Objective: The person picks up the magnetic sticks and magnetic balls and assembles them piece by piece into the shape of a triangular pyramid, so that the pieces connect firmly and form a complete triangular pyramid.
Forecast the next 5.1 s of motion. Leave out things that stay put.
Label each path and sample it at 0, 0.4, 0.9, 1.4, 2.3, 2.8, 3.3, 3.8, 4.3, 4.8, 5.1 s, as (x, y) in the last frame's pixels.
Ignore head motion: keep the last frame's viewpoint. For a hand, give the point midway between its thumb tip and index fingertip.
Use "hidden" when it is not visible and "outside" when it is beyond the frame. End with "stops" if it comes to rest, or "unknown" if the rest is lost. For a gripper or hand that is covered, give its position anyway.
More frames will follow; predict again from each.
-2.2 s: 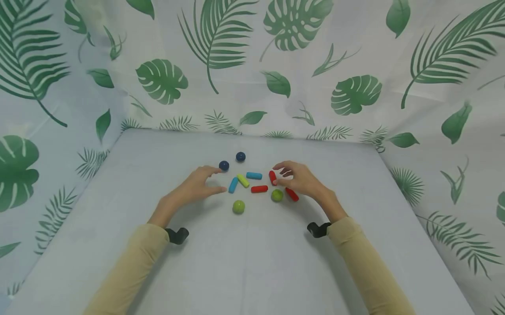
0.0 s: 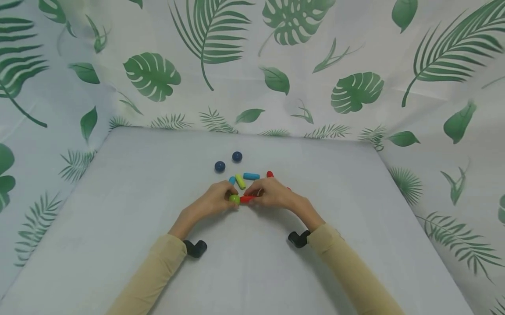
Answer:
green magnetic ball: (278, 199) (278, 199) (278, 199) (281, 197) (271, 199) (263, 202) (258, 214) (251, 220) stops
red magnetic stick: (248, 199) (250, 200) (250, 200) (250, 200) (250, 200) (249, 201) (246, 206) (242, 209) stops
right hand: (257, 200) (266, 192) (278, 193) (287, 196) (277, 199) (270, 202) (265, 212) (265, 201) (279, 170) (279, 177) (276, 178)

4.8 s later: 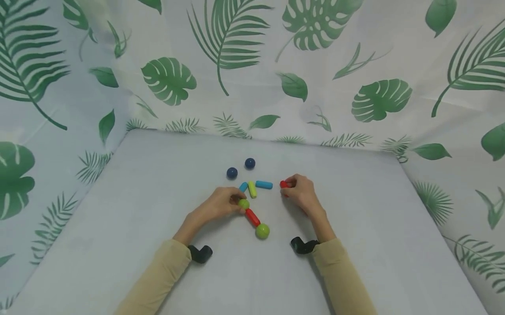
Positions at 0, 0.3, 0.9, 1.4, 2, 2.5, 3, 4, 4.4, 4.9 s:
red magnetic stick: (286, 185) (284, 185) (272, 189) (261, 199) (259, 204) stops
dark blue magnetic ball: (250, 164) (250, 164) (250, 164) (250, 164) (250, 164) (250, 164) (250, 164) (245, 164) (252, 164) (264, 175)
right hand: (293, 186) (290, 187) (280, 191) (271, 200) (267, 204) (270, 198) (271, 173) (251, 162) (260, 163) (272, 175)

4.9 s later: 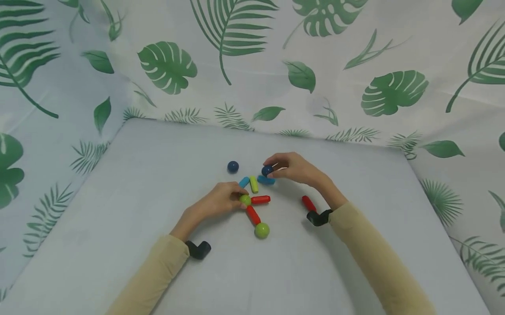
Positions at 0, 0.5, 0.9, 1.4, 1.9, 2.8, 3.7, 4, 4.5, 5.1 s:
green magnetic ball: (245, 200) (246, 201) (246, 201) (246, 201) (247, 201) (246, 202) (246, 207) (247, 208) (245, 212) (245, 215)
green magnetic ball: (262, 231) (262, 231) (262, 231) (262, 231) (262, 231) (269, 226) (272, 228) (274, 228) stops
red magnetic stick: (309, 204) (309, 204) (309, 204) (309, 204) (309, 204) (309, 204) (304, 206) (299, 209) (287, 213) (281, 213)
dark blue magnetic ball: (267, 171) (282, 186) (284, 194) (280, 198) (277, 201) (276, 196) (274, 196) (275, 196) (272, 196) (270, 197)
left hand: (256, 201) (256, 202) (256, 202) (256, 202) (257, 201) (257, 204) (257, 209) (259, 209) (258, 213) (258, 217)
right hand: (275, 170) (290, 187) (292, 194) (287, 198) (286, 200) (316, 193) (310, 203) (305, 204) (294, 207) (286, 206)

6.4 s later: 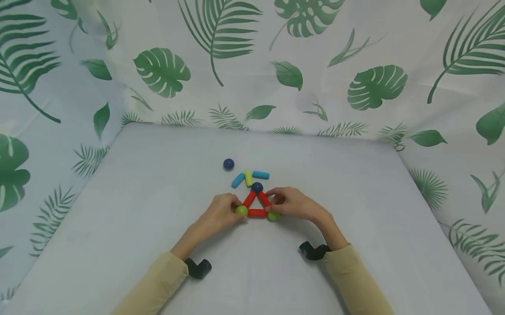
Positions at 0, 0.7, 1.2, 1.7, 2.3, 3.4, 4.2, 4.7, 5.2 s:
light blue magnetic stick: (238, 180) (238, 180) (238, 180) (238, 180) (238, 180) (240, 180) (262, 180) (261, 185) (261, 187)
left hand: (253, 214) (255, 214) (256, 213) (256, 212) (254, 210) (248, 182) (271, 182) (271, 187) (267, 186)
right hand: (275, 204) (274, 202) (275, 202) (280, 205) (280, 209) stops

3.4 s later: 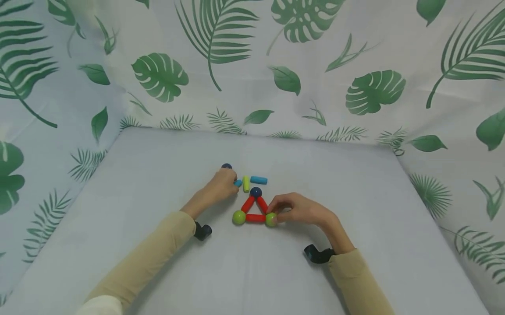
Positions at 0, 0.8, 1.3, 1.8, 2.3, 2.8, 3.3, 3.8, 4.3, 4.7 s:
light blue magnetic stick: (237, 184) (259, 184) (258, 189) stops
light blue magnetic stick: (259, 180) (259, 180) (259, 180) (259, 180) (259, 180) (261, 180) (258, 175) (244, 177) (239, 191) (250, 201)
left hand: (245, 186) (268, 186) (267, 191) (264, 190) (266, 175) (270, 180) (267, 175) (254, 179) (250, 192) (261, 201)

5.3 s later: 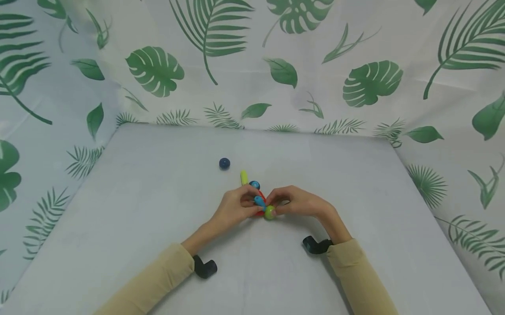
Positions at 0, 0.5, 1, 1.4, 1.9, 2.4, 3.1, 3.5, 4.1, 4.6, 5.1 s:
yellow-green magnetic stick: (245, 178) (245, 178) (245, 178) (245, 178) (244, 179) (242, 180) (247, 199) stops
left hand: (270, 204) (273, 203) (273, 199) (262, 193) (251, 179) (248, 183) (257, 200) (254, 198) (256, 199) (237, 170) (236, 161)

